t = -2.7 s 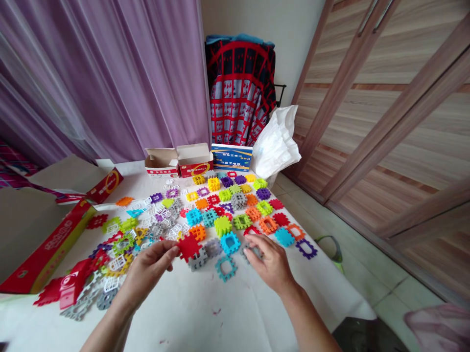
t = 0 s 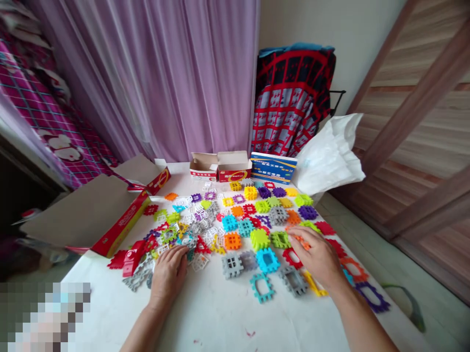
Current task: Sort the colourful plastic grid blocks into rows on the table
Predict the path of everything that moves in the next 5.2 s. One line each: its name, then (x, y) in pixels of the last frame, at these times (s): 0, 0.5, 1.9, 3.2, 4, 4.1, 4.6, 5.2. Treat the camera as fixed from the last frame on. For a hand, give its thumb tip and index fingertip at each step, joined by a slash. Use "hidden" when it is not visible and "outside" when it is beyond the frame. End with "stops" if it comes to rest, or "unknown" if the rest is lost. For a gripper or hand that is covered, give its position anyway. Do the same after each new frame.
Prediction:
red window grid block: (150, 209) (149, 209) (229, 237) (301, 251) (249, 208) stops
left hand: (185, 256)/(190, 250) (158, 221)/(159, 214) (222, 241)/(220, 241) (196, 263)/(200, 252) (196, 265)/(201, 256) stops
right hand: (292, 237)/(287, 234) (235, 225)/(230, 224) (229, 249)/(235, 232) (302, 260)/(310, 254) (246, 211)/(255, 210) stops

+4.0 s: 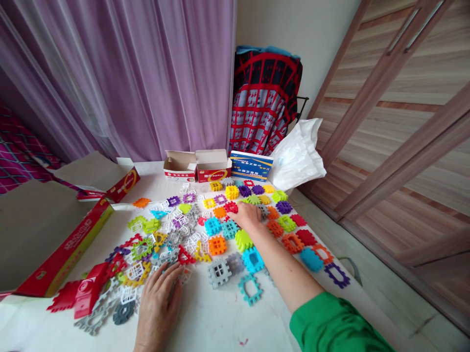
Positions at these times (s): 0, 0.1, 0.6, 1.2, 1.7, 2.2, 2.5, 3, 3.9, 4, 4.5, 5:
red solid square block: (65, 296) (65, 296) (65, 296) (65, 296) (65, 296) (65, 296) (65, 296) (65, 296) (65, 296) (65, 296) (51, 307) (90, 295)
left hand: (178, 282)/(183, 269) (178, 282)/(183, 269) (177, 283)/(183, 270) (177, 283)/(183, 270) (177, 283)/(183, 270) (176, 283)/(183, 270) (176, 283)/(183, 270) (176, 283)/(182, 270) (179, 285)/(178, 260) (179, 274)/(177, 251) (108, 285)/(95, 269) (98, 298)/(103, 280)
right hand: (229, 213)/(238, 210) (228, 212)/(237, 211) (226, 213)/(236, 212) (228, 211)/(235, 211) (231, 212)/(228, 213) (230, 212)/(227, 212) (230, 211)/(227, 213) (216, 237)/(202, 221) (213, 230)/(203, 224) (209, 234)/(199, 228) (193, 257)/(185, 255) (166, 311)/(162, 311)

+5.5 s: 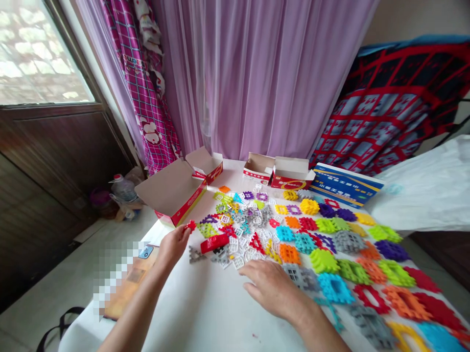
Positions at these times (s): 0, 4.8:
red solid square block: (191, 226) (442, 292)
right hand: (247, 282)/(240, 278) (425, 300)/(430, 276)

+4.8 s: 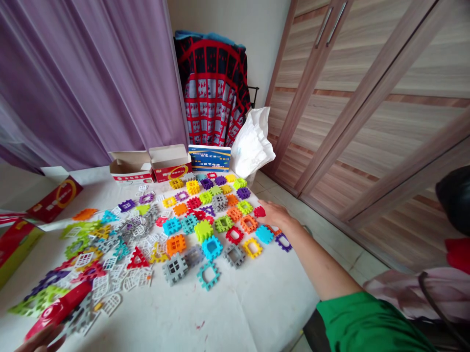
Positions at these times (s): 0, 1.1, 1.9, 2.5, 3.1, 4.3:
red roof piece: hidden (64, 311) (48, 284) (21, 295) (7, 299) (7, 299)
red triangle block: hidden (96, 271) (96, 271) (92, 273) (105, 305) (185, 225)
right hand: (258, 220)/(259, 203) (251, 210)/(247, 206) (166, 249)/(159, 248) (92, 275)/(87, 268) (107, 310)/(105, 306) (182, 238)/(186, 225)

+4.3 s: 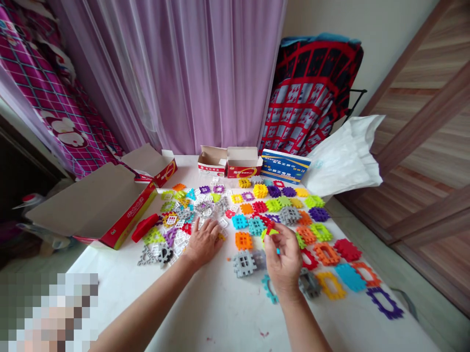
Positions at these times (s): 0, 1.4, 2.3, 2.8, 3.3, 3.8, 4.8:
red triangle block: (268, 225) (293, 195) (300, 193) (302, 192) (258, 208) (213, 268) (205, 251)
left hand: (220, 237)/(221, 230) (231, 202)/(234, 193) (238, 201)/(236, 193) (234, 201)/(232, 193) (211, 239)/(211, 234) (213, 273)/(209, 281) (203, 257)/(200, 251)
right hand: (267, 237)/(272, 226) (291, 198)/(295, 193) (299, 196)/(301, 193) (301, 196)/(304, 192) (261, 215)/(263, 206) (218, 273)/(214, 264) (289, 223)/(285, 225)

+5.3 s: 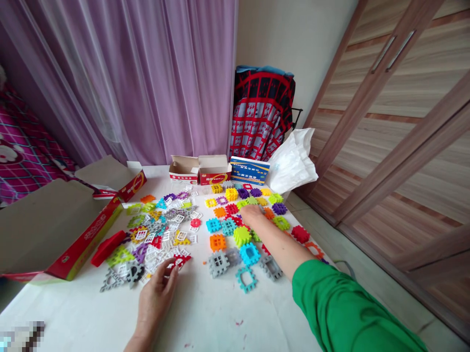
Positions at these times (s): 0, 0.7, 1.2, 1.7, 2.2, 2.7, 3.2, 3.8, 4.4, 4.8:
red triangle block: (178, 261) (183, 239) (181, 238) (180, 237) (181, 239) (181, 239) (181, 237) (182, 237) (191, 233) (198, 222)
purple triangle block: hidden (211, 200) (201, 197) stops
red triangle block: (235, 220) (235, 220) (235, 220) (235, 220) (235, 220) (234, 219) (235, 221) (204, 212) stops
left hand: (178, 269)/(175, 263) (177, 248)/(177, 240) (175, 247)/(175, 240) (175, 246)/(173, 239) (176, 248)/(171, 240) (176, 247)/(171, 241) (176, 245)/(173, 239) (178, 246)/(175, 242) (177, 246)/(177, 240) (177, 246)/(176, 237)

